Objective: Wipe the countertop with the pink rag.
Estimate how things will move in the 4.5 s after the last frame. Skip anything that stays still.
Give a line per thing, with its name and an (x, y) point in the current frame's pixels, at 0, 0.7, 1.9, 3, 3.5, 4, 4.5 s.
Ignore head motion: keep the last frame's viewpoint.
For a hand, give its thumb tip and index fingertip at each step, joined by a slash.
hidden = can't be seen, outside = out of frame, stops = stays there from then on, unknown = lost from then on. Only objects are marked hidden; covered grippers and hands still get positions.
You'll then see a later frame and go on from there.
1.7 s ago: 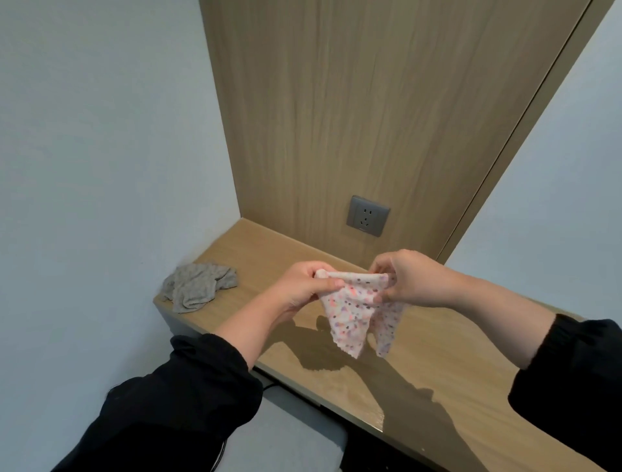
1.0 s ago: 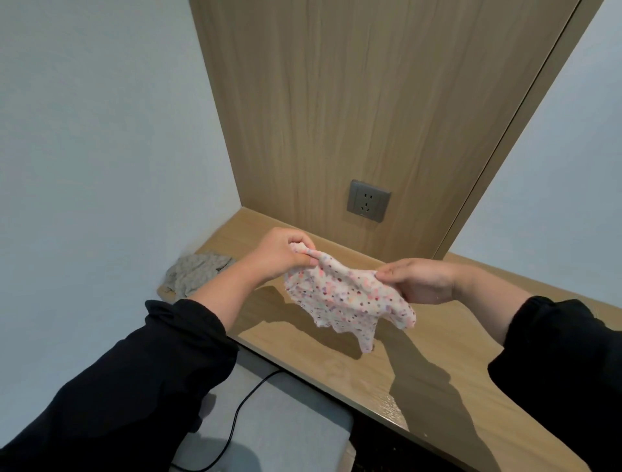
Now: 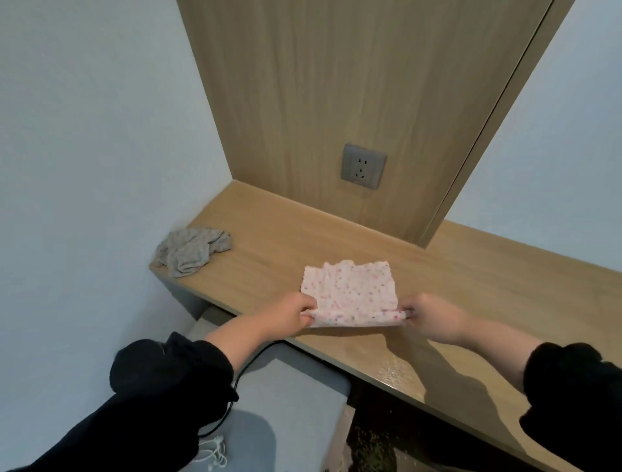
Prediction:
pink dotted rag: (352, 295) (350, 308) (350, 285) (315, 245) (293, 240) (236, 217) (264, 211)
left hand: (311, 318)/(302, 321) (322, 329)/(322, 304) (263, 268)/(254, 249) (256, 278)/(248, 258) (257, 267)/(247, 256) (254, 266)/(241, 254) (255, 269)/(243, 261)
right hand: (404, 322)/(410, 325) (386, 311)/(402, 327) (338, 279)/(353, 260) (302, 245)/(301, 225) (279, 244)/(275, 229) (225, 222)/(215, 212) (251, 215)/(248, 201)

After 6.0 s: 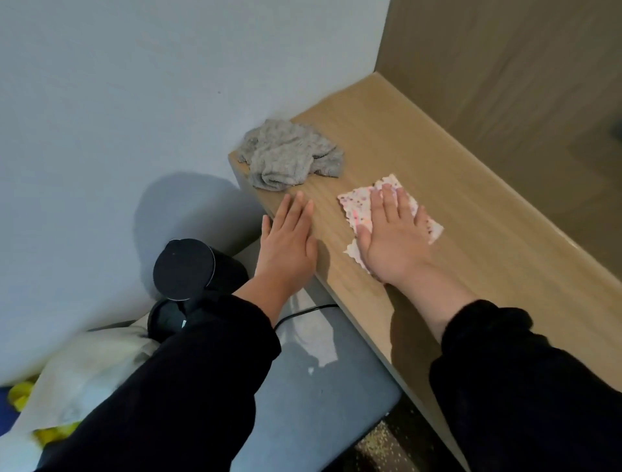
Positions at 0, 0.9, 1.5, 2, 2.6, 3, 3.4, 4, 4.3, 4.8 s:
pink dotted rag: (387, 226) (515, 336) (536, 404) (598, 423) (589, 429) (584, 366) (543, 270) (515, 244) (579, 351) (617, 413)
left hand: (312, 231)/(308, 198) (363, 259)/(334, 225) (405, 297)/(383, 258) (451, 326)/(433, 284) (463, 328)/(436, 283) (458, 329)/(441, 284) (465, 331)/(447, 285) (460, 330)/(445, 285) stops
right hand: (360, 221)/(375, 187) (494, 340)/(483, 289) (511, 405)/(504, 350) (574, 423)/(566, 356) (555, 416)/(573, 369) (564, 370)/(555, 317) (524, 264)/(531, 231) (495, 243)/(495, 210) (557, 364)/(529, 308) (597, 421)/(573, 358)

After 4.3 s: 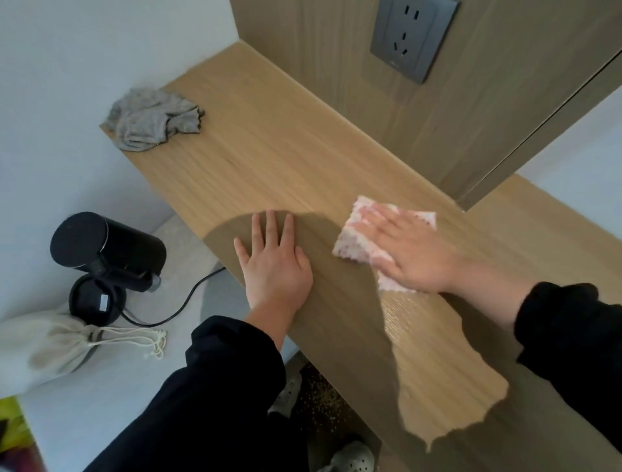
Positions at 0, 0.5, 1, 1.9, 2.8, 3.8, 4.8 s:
pink dotted rag: (389, 243) (421, 288) (468, 297) (524, 229) (513, 254) (481, 280) (499, 285)
left hand: (295, 243)/(283, 210) (296, 244)/(285, 211) (361, 254)/(361, 221) (386, 266)/(376, 224) (387, 268)/(376, 224) (383, 267)/(389, 239) (360, 290)/(364, 251)
right hand: (368, 255)/(356, 218) (407, 297)/(392, 252) (437, 293)/(430, 255) (501, 219)/(512, 188) (488, 262)/(504, 232) (453, 273)/(481, 244) (470, 275)/(499, 249)

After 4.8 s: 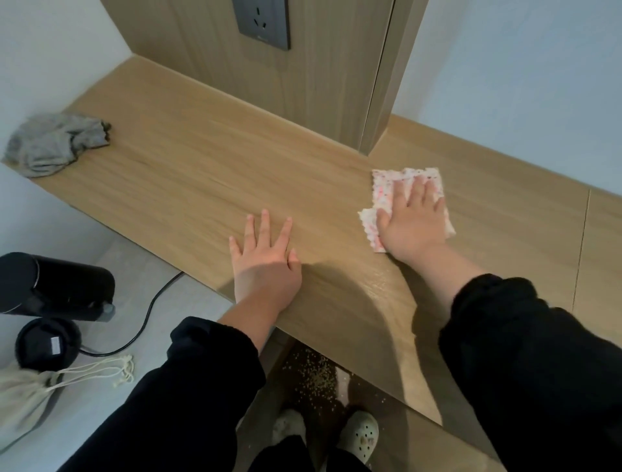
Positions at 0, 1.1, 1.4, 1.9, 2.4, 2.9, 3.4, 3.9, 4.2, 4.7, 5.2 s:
pink dotted rag: (407, 209) (388, 267) (399, 341) (441, 315) (511, 337) (476, 288) (406, 367) (464, 331) (465, 278) (473, 217) (441, 179)
left hand: (291, 245)/(287, 210) (269, 241)/(251, 206) (329, 256)/(311, 217) (371, 270)/(368, 232) (370, 270)/(368, 232) (350, 269)/(360, 235) (345, 250)/(338, 221) (344, 258)/(340, 224) (340, 251)/(340, 222) (380, 219)/(367, 189) (378, 220)/(364, 189)
right hand: (382, 207)/(401, 180) (362, 265)/(376, 232) (381, 349)/(375, 309) (415, 313)/(430, 275) (485, 322)/(515, 296) (450, 277)/(468, 248) (391, 379)/(377, 336) (442, 327)/(449, 287) (442, 273)/(458, 240) (452, 216)/(459, 187) (423, 181)/(423, 153)

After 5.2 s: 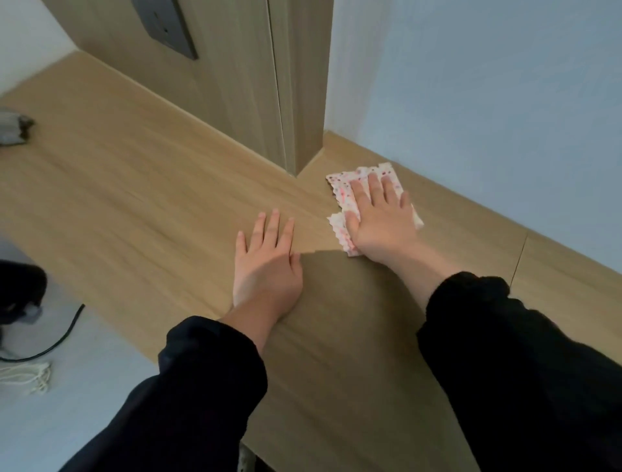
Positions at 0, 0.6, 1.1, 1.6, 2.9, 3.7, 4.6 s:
pink dotted rag: (372, 207) (347, 170) (432, 218) (351, 176) (550, 277) (446, 371) (466, 397)
left hand: (293, 248)/(285, 212) (293, 245)/(281, 209) (292, 244)/(283, 207) (291, 245)/(283, 208) (394, 292)/(401, 249) (380, 294)/(400, 254) (353, 322)/(370, 287)
right hand: (350, 209)/(357, 178) (330, 169)/(335, 140) (407, 212)/(432, 187) (330, 176)/(340, 147) (526, 265)/(549, 239) (421, 369)/(426, 320) (432, 383)/(462, 345)

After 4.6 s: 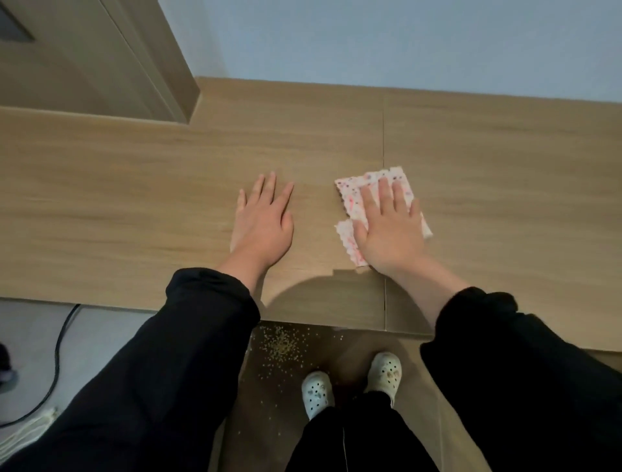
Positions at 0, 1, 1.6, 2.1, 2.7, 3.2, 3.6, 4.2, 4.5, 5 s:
pink dotted rag: (381, 215) (456, 208) (427, 159) (393, 119) (456, 131) (458, 155) (499, 229) (517, 288) (502, 273) (514, 201)
left hand: (286, 208)/(287, 178) (322, 220)/(321, 194) (376, 177)/(357, 149) (376, 178)/(357, 150) (374, 178)/(356, 150) (374, 177)/(356, 151) (394, 209)/(386, 179) (413, 228)/(399, 194) (418, 231)/(400, 193) (408, 227)/(399, 194)
right hand: (356, 217)/(366, 184) (433, 212)/(447, 177) (413, 163)/(405, 136) (381, 126)/(369, 102) (438, 135)/(438, 108) (439, 159)/(439, 130) (493, 209)/(485, 176) (488, 288)/(466, 260) (472, 261)/(477, 221) (491, 189)/(492, 160)

